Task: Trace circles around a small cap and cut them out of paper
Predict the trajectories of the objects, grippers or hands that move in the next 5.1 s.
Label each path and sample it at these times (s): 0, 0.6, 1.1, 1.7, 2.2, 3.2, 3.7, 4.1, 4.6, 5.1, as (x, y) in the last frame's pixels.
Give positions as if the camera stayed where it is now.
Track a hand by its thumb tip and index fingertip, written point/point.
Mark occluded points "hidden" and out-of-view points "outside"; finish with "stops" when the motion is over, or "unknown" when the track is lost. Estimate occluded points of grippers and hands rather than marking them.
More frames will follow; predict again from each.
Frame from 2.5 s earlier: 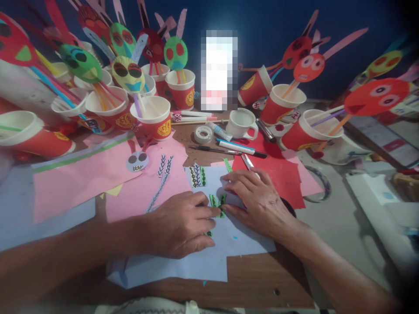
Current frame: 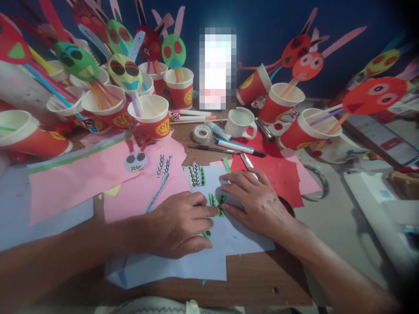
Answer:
left hand: (214, 244)/(210, 233) (213, 244)/(209, 232) (213, 247)/(211, 231) (214, 249)/(210, 232) (213, 251)/(210, 232) (214, 247)/(212, 230) (212, 251)/(211, 230) (202, 225)/(205, 227) (193, 193)/(190, 200) (188, 183)/(183, 193)
right hand: (225, 201)/(221, 190) (224, 201)/(221, 190) (224, 201)/(221, 191) (225, 201)/(221, 190) (233, 191)/(230, 181) (232, 206)/(215, 201) (231, 207)/(215, 201) (241, 197)/(228, 194) (229, 236)/(225, 239) (204, 241)/(212, 233)

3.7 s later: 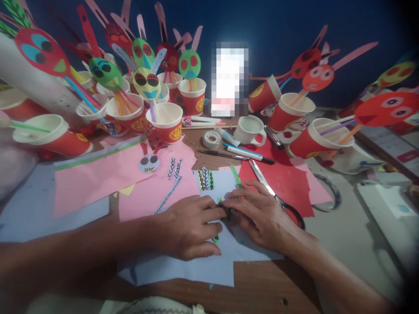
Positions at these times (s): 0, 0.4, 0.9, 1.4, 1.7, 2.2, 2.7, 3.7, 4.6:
green paper strip with black leaf pattern: (215, 239) (215, 239) (215, 239) (215, 239) (208, 242) (222, 212) (217, 223) (211, 223) (200, 184)
left hand: (221, 254)/(219, 234) (214, 227)/(215, 229) (204, 196)/(201, 203) (199, 186)/(193, 196) (197, 181)/(191, 192) (215, 224)/(214, 212) (208, 221)/(209, 231) (212, 212)/(203, 216) (191, 176)/(191, 184)
right hand: (240, 212)/(225, 205) (250, 203)/(238, 199) (239, 240)/(235, 242) (213, 244)/(220, 236) (213, 242)/(218, 242) (231, 217)/(237, 224) (220, 227)/(224, 235) (228, 226)/(219, 232) (215, 212)/(210, 190)

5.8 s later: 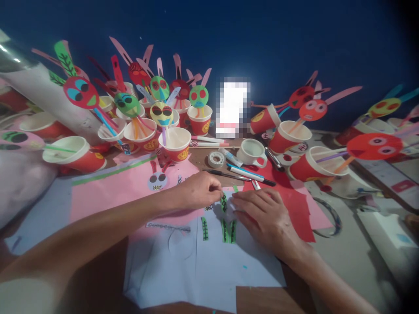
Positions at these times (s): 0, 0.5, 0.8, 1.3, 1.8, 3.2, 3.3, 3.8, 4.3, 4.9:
green paper strip with black leaf pattern: (223, 202) (234, 206) (235, 201) (231, 199) (228, 201) stops
left hand: (220, 194)/(217, 203) (226, 197)/(224, 208) (219, 192)/(224, 200) (222, 212)/(220, 212) (227, 223)/(221, 211) stops
right hand: (237, 210)/(231, 204) (237, 206)/(237, 214) (238, 201)/(238, 208) (235, 198)/(238, 205) (235, 208)/(229, 203) (241, 211)/(229, 208) stops

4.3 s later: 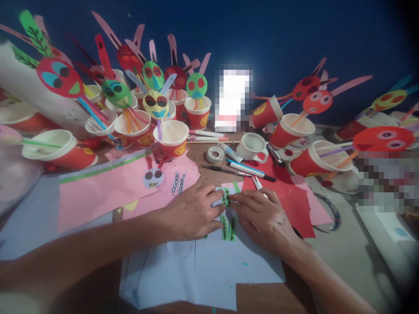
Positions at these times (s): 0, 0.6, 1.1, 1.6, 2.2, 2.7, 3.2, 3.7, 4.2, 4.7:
left hand: (225, 223)/(223, 210) (225, 223)/(222, 210) (224, 223)/(221, 210) (224, 223)/(221, 211) (222, 215)/(218, 212) (224, 225)/(221, 212) stops

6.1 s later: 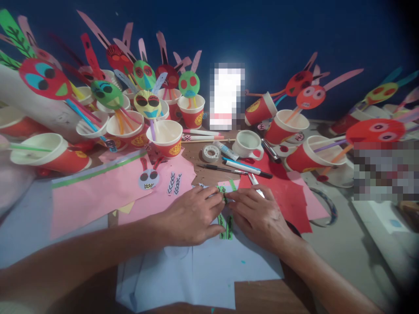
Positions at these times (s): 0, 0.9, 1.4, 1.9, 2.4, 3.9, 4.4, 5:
green paper strip with black leaf pattern: (223, 194) (223, 193) (223, 192) (223, 193) (223, 194) (223, 204) stops
green paper strip with black dots: (220, 190) (220, 190) (220, 190) (219, 190) (220, 192) (220, 205) stops
left hand: (226, 229)/(223, 208) (227, 232)/(223, 209) (226, 232)/(220, 210) (227, 232)/(221, 209) (227, 230)/(224, 210) (210, 206)/(228, 200) stops
right hand: (235, 207)/(229, 210) (234, 207)/(230, 211) (237, 205)/(229, 206) (236, 204)/(229, 205) (247, 201)/(240, 199) (237, 217)/(229, 220) (239, 216)/(228, 217) (235, 216)/(227, 218)

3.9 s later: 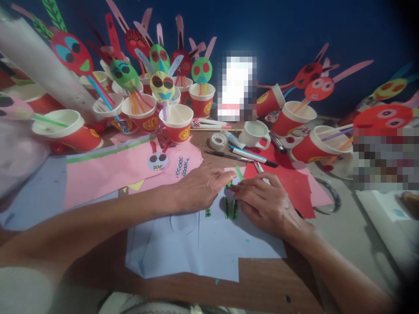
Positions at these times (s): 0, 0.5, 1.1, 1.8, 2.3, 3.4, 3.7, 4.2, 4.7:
left hand: (218, 185)/(235, 181) (215, 187)/(233, 184) (217, 186)/(233, 184) (215, 170)/(236, 172) (210, 167)/(221, 171) (220, 214)/(220, 187) (219, 214)/(219, 186) (218, 217)/(220, 189) (219, 218)/(218, 187)

